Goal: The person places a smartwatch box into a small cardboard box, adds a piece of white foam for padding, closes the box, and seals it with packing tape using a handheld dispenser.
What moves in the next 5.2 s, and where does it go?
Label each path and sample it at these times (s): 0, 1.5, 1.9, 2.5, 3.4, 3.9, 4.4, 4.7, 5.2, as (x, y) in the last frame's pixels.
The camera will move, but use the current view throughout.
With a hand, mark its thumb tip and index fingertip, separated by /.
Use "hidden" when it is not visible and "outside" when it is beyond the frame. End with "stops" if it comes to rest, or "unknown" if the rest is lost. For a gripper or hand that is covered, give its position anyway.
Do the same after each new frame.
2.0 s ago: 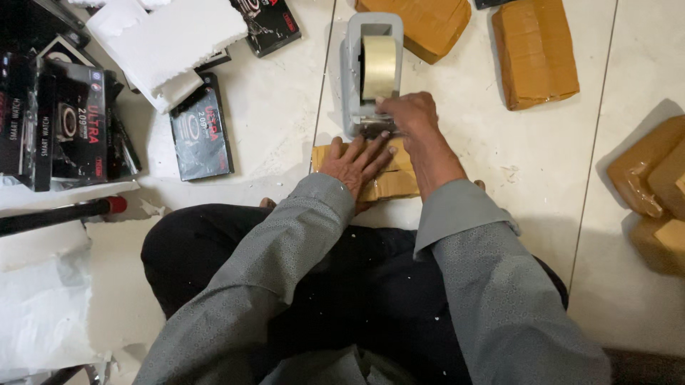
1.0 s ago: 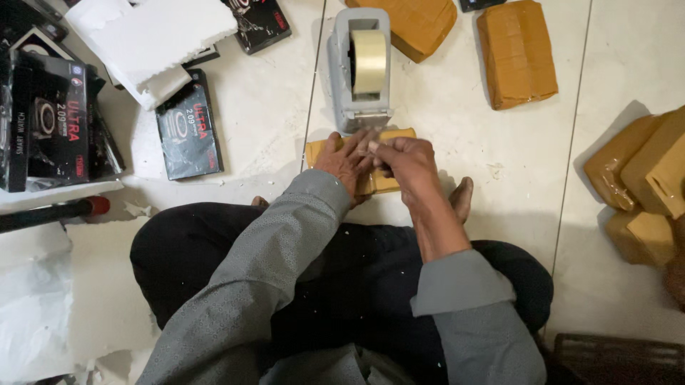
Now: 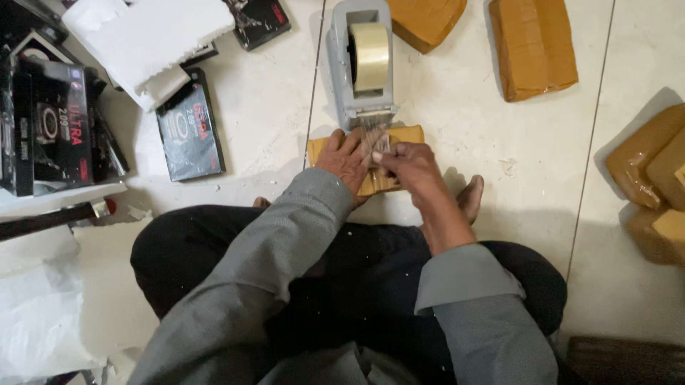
strip of clear tape: (377, 143) (443, 129) (411, 136) (410, 137) (412, 147) hidden hidden hidden hidden
left hand: (366, 202)/(366, 156) (371, 205)/(383, 142) (379, 199)/(386, 140) (379, 201)/(388, 139) (384, 202)/(406, 135) (387, 204)/(406, 137) (389, 203)/(395, 129) (392, 205)/(390, 130) (385, 196)/(378, 126)
right hand: (375, 156)/(380, 164) (453, 139)/(460, 146) (426, 149)/(433, 160) (413, 152)/(431, 164) (411, 157)/(436, 171) (411, 152)/(417, 124) (410, 151)/(428, 132) (412, 186)/(430, 194) (396, 142)/(412, 112)

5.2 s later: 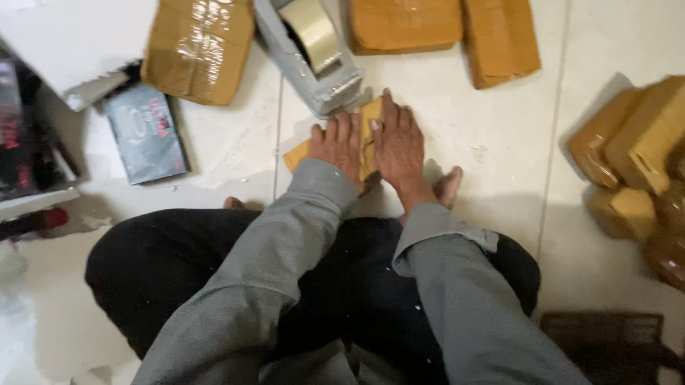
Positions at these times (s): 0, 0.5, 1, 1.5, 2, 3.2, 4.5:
small brown cardboard box: (346, 147) (346, 147) (351, 156) (367, 171) (378, 167) (318, 152) (322, 135)
left hand: (364, 180)/(355, 107) (373, 181)/(354, 109) (361, 194)/(366, 122) (366, 189)/(377, 136) (394, 199)/(392, 157) (329, 187)/(355, 112) (342, 176)/(362, 99)
right hand: (375, 124)/(391, 90) (370, 86)/(380, 82) (378, 115)/(382, 113) (396, 201)/(384, 124) (404, 189)/(419, 140) (338, 204)/(337, 203) (392, 78)/(396, 84)

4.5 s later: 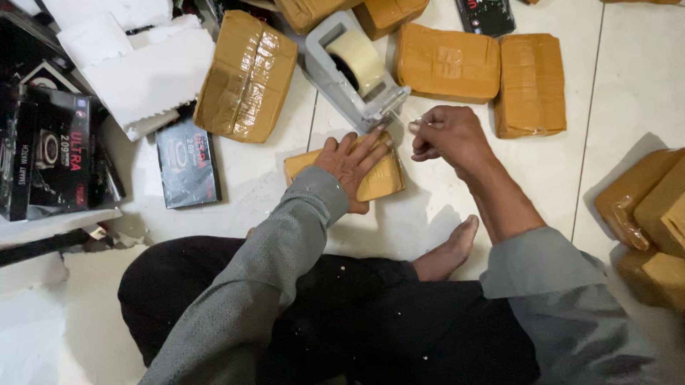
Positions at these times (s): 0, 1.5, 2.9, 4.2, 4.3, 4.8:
small brown cardboard box: (345, 172) (343, 193) (339, 202) stops
strip of clear tape: (400, 119) (399, 169) (377, 192) (380, 186) (381, 185) (389, 181)
left hand: (360, 211)/(385, 142) (353, 233)/(387, 162) (356, 241)/(371, 163) (361, 239)/(370, 159) (363, 237)/(377, 161) (364, 238)/(377, 160)
right hand: (413, 126)/(417, 131) (410, 171)/(415, 175) (384, 183)/(400, 206) (381, 176)/(397, 204) (383, 175)/(397, 203) (380, 185)/(393, 203)

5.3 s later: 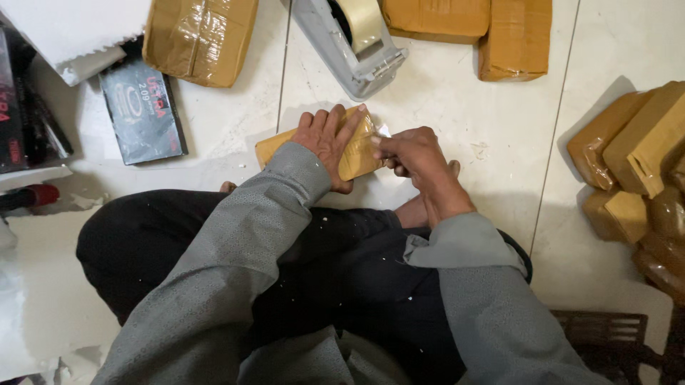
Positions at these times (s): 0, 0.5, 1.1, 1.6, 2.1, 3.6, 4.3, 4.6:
left hand: (346, 192)/(357, 104) (345, 193)/(360, 105) (348, 191)/(364, 106) (355, 182)/(357, 95) (352, 180)/(352, 88) (350, 177)/(354, 98) (354, 187)/(353, 95) (351, 187)/(353, 95)
right hand: (375, 137)/(386, 146) (380, 134)/(399, 126) (378, 152)/(398, 149) (384, 179)/(411, 193) (362, 134)/(403, 102) (355, 169)/(380, 141) (372, 134)/(379, 118) (359, 132)/(378, 104)

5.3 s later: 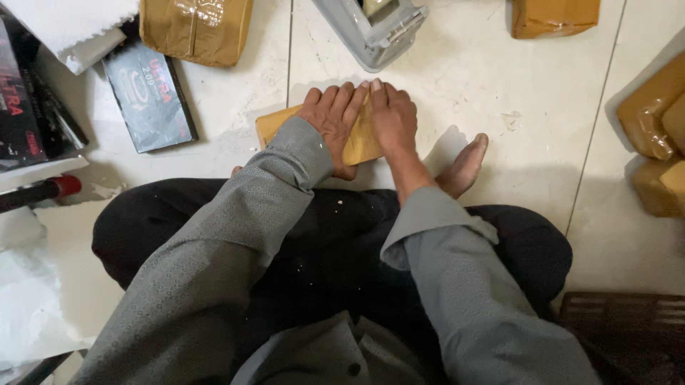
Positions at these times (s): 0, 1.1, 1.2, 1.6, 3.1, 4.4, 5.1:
small brown cardboard box: (324, 132) (369, 158) (377, 193) (363, 163) (381, 177) (372, 170) (362, 103)
left hand: (348, 174)/(358, 81) (387, 160)/(350, 53) (378, 153)/(355, 56) (335, 107)/(328, 72) (381, 113)/(363, 88) (385, 132)/(346, 82) (330, 79)/(290, 39)
right hand: (376, 81)/(376, 91) (421, 126)/(426, 95) (412, 128)/(408, 110) (424, 107)/(395, 112) (454, 83)/(410, 76) (393, 98)/(403, 67) (380, 138)/(434, 115)

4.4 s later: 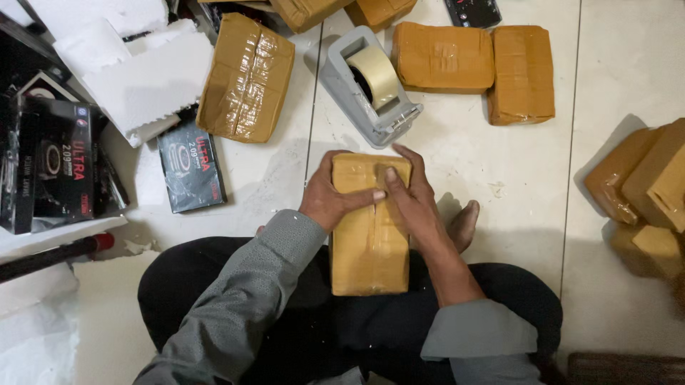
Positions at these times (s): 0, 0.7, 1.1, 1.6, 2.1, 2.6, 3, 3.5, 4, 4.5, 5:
small brown cardboard box: (370, 224) (363, 170) (358, 175) (356, 183) (361, 182) (367, 190) (370, 190) (370, 190) (370, 189) (378, 185) (385, 193)
gray tape dispenser: (370, 86) (370, 86) (370, 86) (370, 86) (370, 86) (370, 86) (367, 72) (345, 66) (349, 60) stops
left hand: (381, 193)/(351, 154) (337, 151)/(307, 121) (334, 169)/(311, 151) (343, 174)/(304, 148) (337, 150)/(297, 134) (360, 161)/(334, 141) (361, 165)/(340, 138) (356, 147)/(350, 127) (346, 135)/(340, 126) (351, 152)/(326, 132) (362, 162)/(338, 151)
right hand: (388, 168)/(395, 145) (377, 198)/(422, 182) (381, 199)/(408, 179) (379, 199)/(406, 190) (389, 197)/(409, 191) (396, 219)/(418, 236) (372, 122)/(412, 89) (380, 87)/(380, 87) (436, 139)/(429, 137) (419, 187)/(419, 182) (427, 225)/(420, 223)

